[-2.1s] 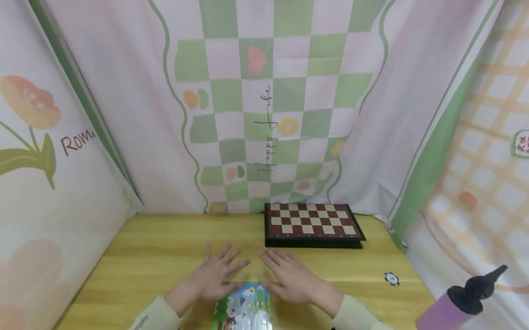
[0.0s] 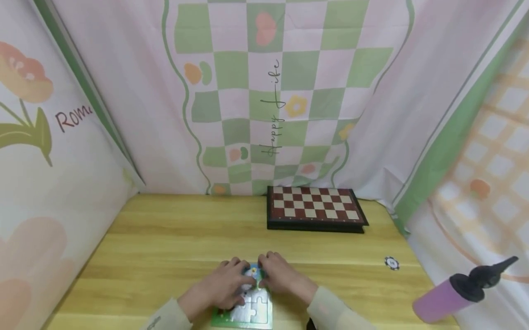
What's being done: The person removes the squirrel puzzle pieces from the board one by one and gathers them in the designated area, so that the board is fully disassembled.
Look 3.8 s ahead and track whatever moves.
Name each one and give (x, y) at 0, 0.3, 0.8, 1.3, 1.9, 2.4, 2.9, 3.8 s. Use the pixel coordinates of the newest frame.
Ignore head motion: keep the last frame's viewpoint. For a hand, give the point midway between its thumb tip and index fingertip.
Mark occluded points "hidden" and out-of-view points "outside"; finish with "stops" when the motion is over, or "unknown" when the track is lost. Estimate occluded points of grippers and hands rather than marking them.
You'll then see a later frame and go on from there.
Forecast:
puzzle piece with green trees and flower: (258, 276) (258, 276) (258, 276) (258, 274) (258, 273) (262, 266) (283, 266) (282, 267)
right hand: (270, 277) (269, 277) (270, 277) (269, 276) (267, 275) (271, 268) (291, 266) (292, 266)

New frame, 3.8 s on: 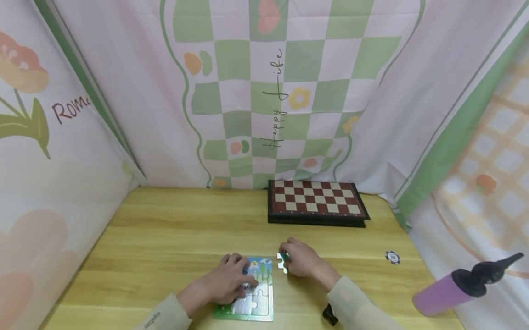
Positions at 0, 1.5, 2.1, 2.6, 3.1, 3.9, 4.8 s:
left hand: (265, 290) (262, 291) (259, 280) (249, 284) (249, 291) stops
right hand: (293, 261) (256, 263) (254, 268) (256, 269) (258, 272) (254, 275) (258, 276)

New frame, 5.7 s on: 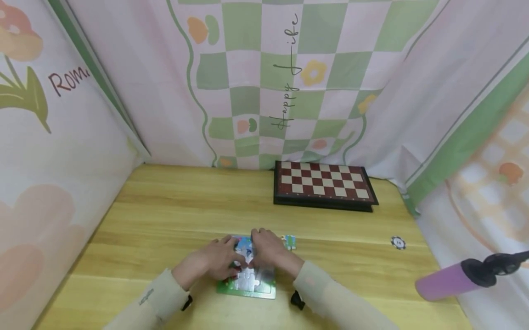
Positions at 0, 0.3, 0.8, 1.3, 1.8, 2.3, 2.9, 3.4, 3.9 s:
puzzle piece with blue sky: (246, 246) (247, 244) (247, 242) (293, 228) (309, 240) (307, 240) (306, 241) (311, 241) (311, 241)
left hand: (253, 271) (254, 271) (254, 271) (254, 271) (254, 271) (253, 271) (254, 271) (253, 269) (251, 255)
right hand: (261, 253) (260, 248) (262, 242) (303, 228) (321, 238) (320, 238) (318, 236) (270, 243) (258, 258)

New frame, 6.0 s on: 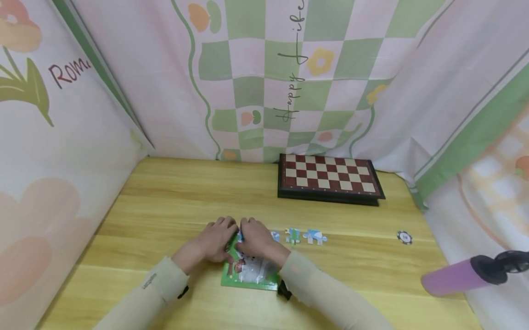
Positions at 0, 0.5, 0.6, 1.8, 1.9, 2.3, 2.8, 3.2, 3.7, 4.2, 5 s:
corner puzzle piece with green foliage: (236, 241) (237, 240) (237, 240) (303, 222) (313, 223) (339, 233) (338, 240) (338, 240) (335, 238) (339, 243) (339, 243)
left hand: (249, 245) (250, 242) (250, 242) (249, 244) (249, 244) (249, 244) (249, 244) (250, 244) (255, 253) (254, 256) (254, 258)
right hand: (249, 237) (248, 236) (248, 237) (314, 219) (324, 219) (349, 229) (349, 236) (349, 237) (346, 233) (293, 249) (271, 257)

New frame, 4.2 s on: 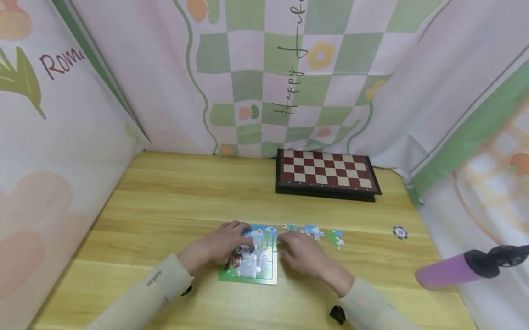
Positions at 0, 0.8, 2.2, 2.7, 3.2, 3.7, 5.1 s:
puzzle piece with gray squirrel tail: (265, 255) hidden (261, 249) (270, 246) (264, 252) (262, 251) (285, 242)
left hand: (252, 251) (252, 254) (253, 252) (254, 253) (266, 256) (271, 258) (265, 265)
right hand: (291, 245) (269, 253) (269, 255) (280, 243) (272, 252) (270, 254) (296, 239)

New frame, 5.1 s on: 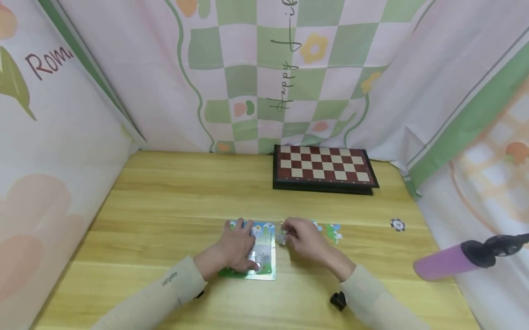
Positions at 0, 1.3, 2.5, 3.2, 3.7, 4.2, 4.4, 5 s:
puzzle piece with gray squirrel tail: (283, 238) hidden hidden (289, 256) stops
gray and green corner puzzle piece: (264, 267) (264, 267) (272, 259) (313, 244) (314, 257) (310, 258) (308, 258) hidden
right hand: (294, 235) (278, 250) (280, 255) (321, 242) (321, 252) (319, 252) (317, 252) (289, 242)

